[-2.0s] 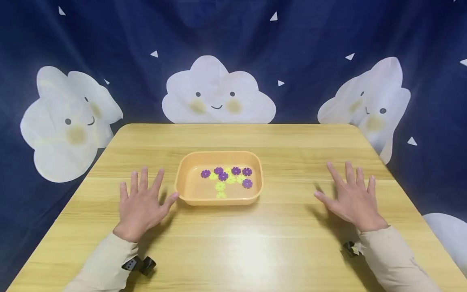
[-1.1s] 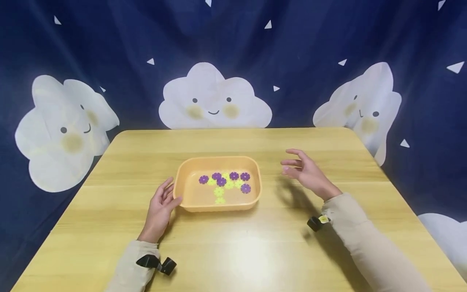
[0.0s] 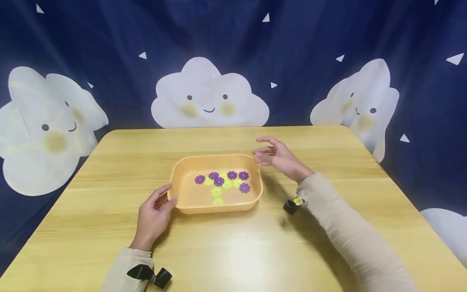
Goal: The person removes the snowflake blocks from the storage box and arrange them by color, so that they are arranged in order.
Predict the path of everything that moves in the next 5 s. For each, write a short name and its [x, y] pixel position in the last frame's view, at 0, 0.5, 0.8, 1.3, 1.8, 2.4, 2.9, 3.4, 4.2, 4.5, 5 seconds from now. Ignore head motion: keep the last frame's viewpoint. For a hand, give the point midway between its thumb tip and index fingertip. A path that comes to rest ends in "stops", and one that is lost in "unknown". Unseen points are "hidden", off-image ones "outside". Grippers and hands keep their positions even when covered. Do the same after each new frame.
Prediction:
right hand: [256, 147] [241, 148] [239, 146] [228, 151] [220, 160] [219, 172] [216, 180] stops

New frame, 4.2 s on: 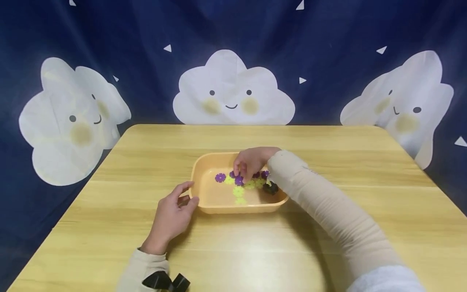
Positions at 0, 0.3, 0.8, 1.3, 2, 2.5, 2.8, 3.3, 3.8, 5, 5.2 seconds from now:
purple snowflake block: [233, 174] [233, 174] [233, 174] [235, 176] [238, 179] [241, 182] [240, 177] [245, 170] [253, 161] [283, 152] [289, 152]
right hand: [239, 181] [239, 184] [239, 182] [236, 183] [237, 184] [242, 186] [240, 181] [243, 177] [249, 166] [280, 157] [287, 156]

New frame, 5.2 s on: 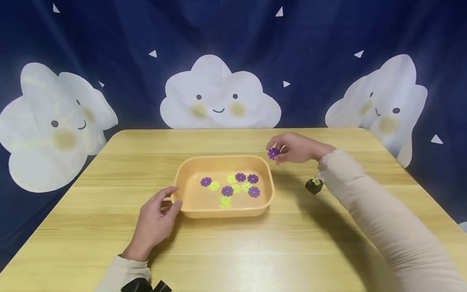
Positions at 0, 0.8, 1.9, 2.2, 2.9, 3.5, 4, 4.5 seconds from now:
purple snowflake block: [273, 152] [288, 160] [299, 173] [300, 175] stops
right hand: [271, 157] [287, 163] [297, 175] [298, 178] [299, 179] [295, 174] [281, 166] [269, 160]

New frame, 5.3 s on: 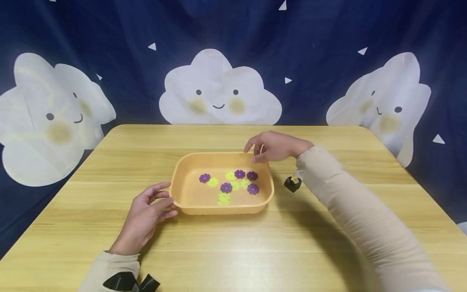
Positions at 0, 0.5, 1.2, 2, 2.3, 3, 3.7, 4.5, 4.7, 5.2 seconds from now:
purple snowflake block: [226, 187] [226, 187] [226, 187] [226, 187] [226, 188] [227, 187] [221, 174] [230, 165] [229, 164] [234, 153]
right hand: [247, 158] [235, 163] [229, 176] [225, 190] [225, 191] [228, 190] [217, 181] [226, 170] [226, 168] [231, 156]

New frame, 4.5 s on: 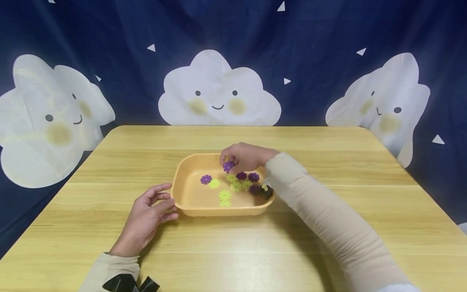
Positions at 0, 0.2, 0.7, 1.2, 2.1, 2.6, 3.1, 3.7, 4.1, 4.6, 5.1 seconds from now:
purple snowflake block: [228, 166] [228, 164] [233, 153] [249, 149] [284, 152] [294, 158] [304, 165] [311, 170] [311, 173] [309, 176] [309, 178]
right hand: [225, 171] [225, 169] [229, 157] [247, 153] [282, 155] [291, 161] [301, 166] [309, 172] [307, 176] stops

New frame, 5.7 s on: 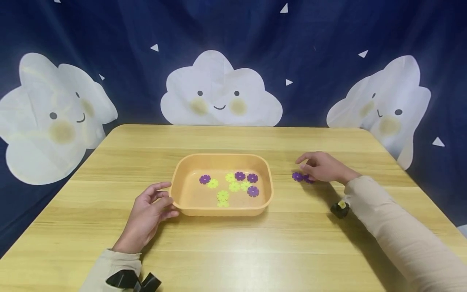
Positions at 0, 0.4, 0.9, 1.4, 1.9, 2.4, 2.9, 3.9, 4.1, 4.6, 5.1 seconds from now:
purple snowflake block: [240, 176] [240, 176] [240, 176] [240, 176] [240, 176] [240, 176] [240, 176] [230, 184] stops
right hand: [298, 166] [290, 160] [278, 151] [266, 146] [252, 145] [237, 149] [226, 155] [222, 177] [226, 182] [228, 186] [232, 187]

